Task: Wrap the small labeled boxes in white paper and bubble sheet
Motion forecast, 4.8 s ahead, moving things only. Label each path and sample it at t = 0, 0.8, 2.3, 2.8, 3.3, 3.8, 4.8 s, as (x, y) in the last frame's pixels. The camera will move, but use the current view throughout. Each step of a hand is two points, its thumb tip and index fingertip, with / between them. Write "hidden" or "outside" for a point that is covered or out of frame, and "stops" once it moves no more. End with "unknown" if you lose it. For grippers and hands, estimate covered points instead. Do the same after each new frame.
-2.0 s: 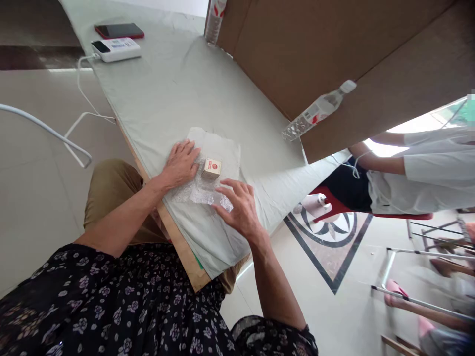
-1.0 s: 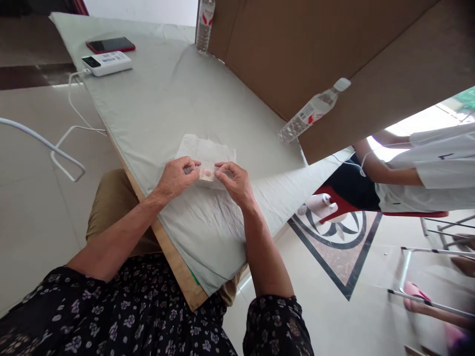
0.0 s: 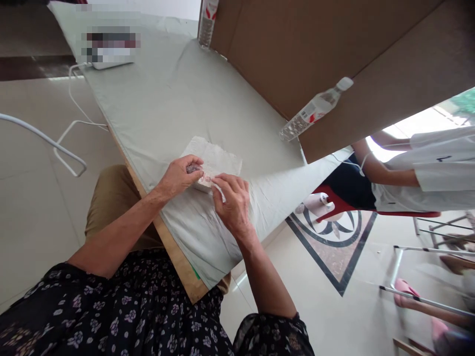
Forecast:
translucent white wrapping sheet: (212, 166) (206, 161) (219, 166) (221, 173) (221, 171) (216, 165) (215, 167)
left hand: (204, 173)/(203, 166) (180, 167)/(172, 160) (194, 182)/(205, 185) (205, 179)/(207, 182) (206, 180)/(208, 183) (207, 182)/(213, 178) (207, 183)/(215, 164)
right hand: (215, 184)/(210, 181) (200, 184)/(200, 180) (210, 186)/(205, 183) (235, 191)/(244, 183) (223, 183)/(238, 168) (209, 174)/(224, 159) (216, 164)/(224, 163)

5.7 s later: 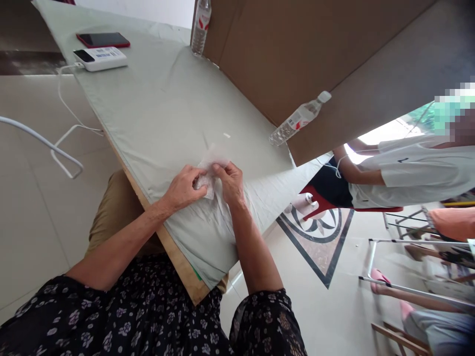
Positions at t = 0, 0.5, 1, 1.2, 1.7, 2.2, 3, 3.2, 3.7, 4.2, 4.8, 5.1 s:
small cream box with red label: hidden (209, 191) (201, 191) (201, 190) (201, 187) (200, 187) (196, 187) (196, 187) (199, 183) (199, 181) (202, 179) (204, 179)
translucent white wrapping sheet: (213, 169) (209, 190) (202, 185) (202, 184) (202, 182) (201, 182) (197, 185) (197, 186) (199, 183) (199, 181) (202, 179) (204, 178)
left hand: (204, 186)/(206, 174) (203, 189)/(203, 180) (202, 190)/(203, 181) (203, 188)/(204, 181) (206, 185)/(207, 176) (203, 184)/(205, 168) (201, 172)/(205, 169) (198, 173)/(202, 168) (197, 174)/(200, 173) (197, 183)/(199, 165) (197, 180)/(202, 164) (197, 177)/(202, 162)
right hand: (213, 164)/(212, 165) (209, 192)/(205, 187) (207, 181)/(204, 184) (209, 177)/(208, 188) (207, 179)/(206, 179) (207, 170)/(204, 173) (201, 186)/(196, 181) (200, 198)/(195, 185) (290, 217)/(291, 205) (201, 195)/(211, 160) (198, 187)/(200, 171) (198, 185)/(202, 171)

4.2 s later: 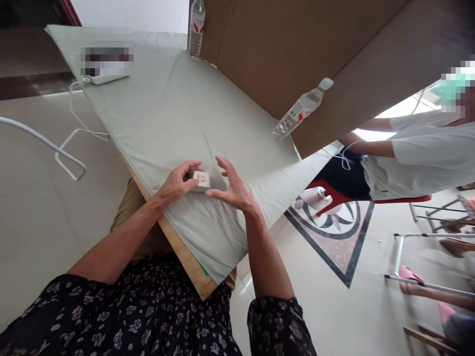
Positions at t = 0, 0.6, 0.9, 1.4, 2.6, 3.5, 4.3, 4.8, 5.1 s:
translucent white wrapping sheet: (201, 180) (204, 178) (206, 176) (208, 175) (203, 179) (204, 171) (205, 165) (208, 164) (209, 165)
left hand: (199, 182)/(200, 164) (199, 178)/(203, 163) (198, 176)/(203, 161) (200, 174)/(205, 165) (196, 180)/(195, 161) (207, 182)/(202, 152) (199, 163)/(201, 158) (203, 173)/(199, 168) (182, 162)/(182, 163)
right hand: (202, 193)/(210, 158) (200, 186)/(201, 170) (200, 184)/(204, 170) (200, 182)/(205, 169) (202, 183)/(205, 168) (207, 152)/(206, 156) (227, 127)/(227, 131) (213, 168)/(215, 177) (227, 169)/(228, 178)

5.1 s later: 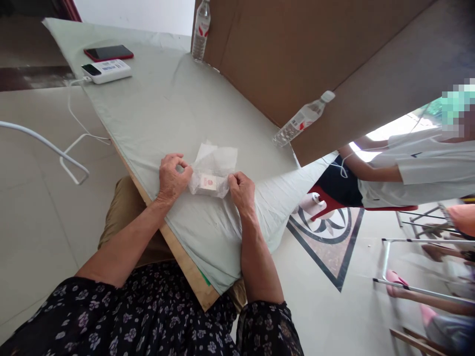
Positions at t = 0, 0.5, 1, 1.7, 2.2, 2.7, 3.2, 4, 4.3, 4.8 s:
small cream box with red label: (209, 183) (209, 183) (209, 183) (256, 177) (259, 181) (257, 182) (232, 181) (207, 185) stops
translucent white wrapping sheet: (212, 171) (209, 171) (213, 178) (208, 181) (209, 181) (208, 184) (208, 184) (208, 184) (208, 184) (208, 178)
left hand: (185, 167)/(185, 169) (184, 169)/(194, 157) (195, 167)/(183, 185) (192, 195)/(185, 182) (201, 194)/(204, 181) (196, 204)/(198, 175) (197, 206)/(197, 172) (192, 206)/(194, 173) (183, 227)/(191, 201) (195, 202)/(194, 202)
right hand: (230, 175)/(231, 185) (228, 172)/(228, 167) (207, 215)/(203, 219) (249, 184)/(257, 171) (224, 192)/(227, 179) (253, 190)/(254, 181) (229, 188)/(234, 171) (205, 195)/(208, 172) (210, 227)/(209, 206) (214, 203)/(211, 205)

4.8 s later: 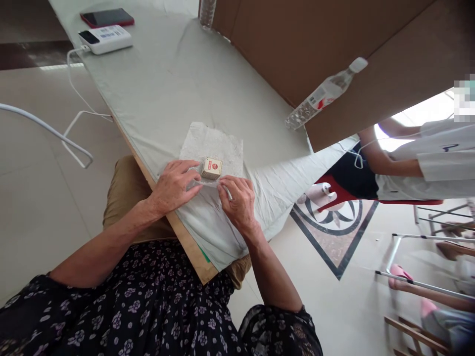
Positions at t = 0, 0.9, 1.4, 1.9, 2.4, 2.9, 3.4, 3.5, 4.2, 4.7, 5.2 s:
translucent white wrapping sheet: (212, 158) (214, 156) (213, 158) (212, 155) (212, 155) (209, 155) (214, 155) (216, 155) (224, 161) stops
left hand: (198, 183)/(198, 183) (209, 169)/(202, 172) (208, 169)/(202, 171) (205, 168)/(203, 167) (193, 166)/(191, 161) (186, 167)/(173, 155) (190, 167)/(184, 172) (193, 166)/(188, 169) (207, 173)/(211, 175) (211, 174)/(213, 174) (212, 175)/(215, 173)
right hand: (219, 185)/(215, 187) (216, 169)/(220, 174) (231, 169)/(228, 169) (211, 180)/(205, 179) (209, 181)/(204, 173) (207, 181)/(202, 172) (207, 177)/(202, 172) (207, 177)/(202, 172) (233, 182)/(227, 179) (231, 172)/(250, 160) (230, 174)/(243, 166)

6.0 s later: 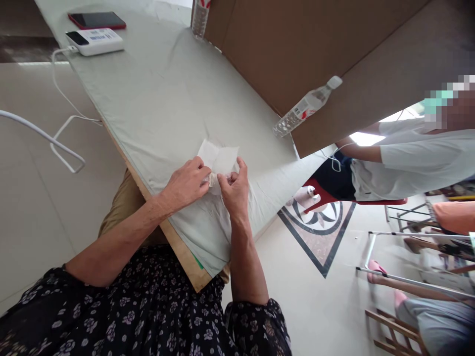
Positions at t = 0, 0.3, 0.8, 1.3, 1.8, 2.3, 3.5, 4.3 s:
translucent white wrapping sheet: (217, 165) (213, 160) (209, 161) (213, 164) (209, 164) (209, 159) (204, 187) (206, 174)
left hand: (204, 180)/(206, 179) (205, 178)/(207, 178) (201, 181)/(205, 161) (203, 179)/(207, 163) (203, 179)/(207, 172) (204, 179)/(209, 172) (198, 181)/(202, 174) (208, 178)/(208, 159)
right hand: (219, 174)/(234, 157) (209, 171)/(225, 152) (208, 183)/(203, 154) (222, 174)/(225, 152) (217, 166)/(220, 161) (208, 159)/(211, 163) (208, 193)/(201, 177) (215, 173)/(211, 163)

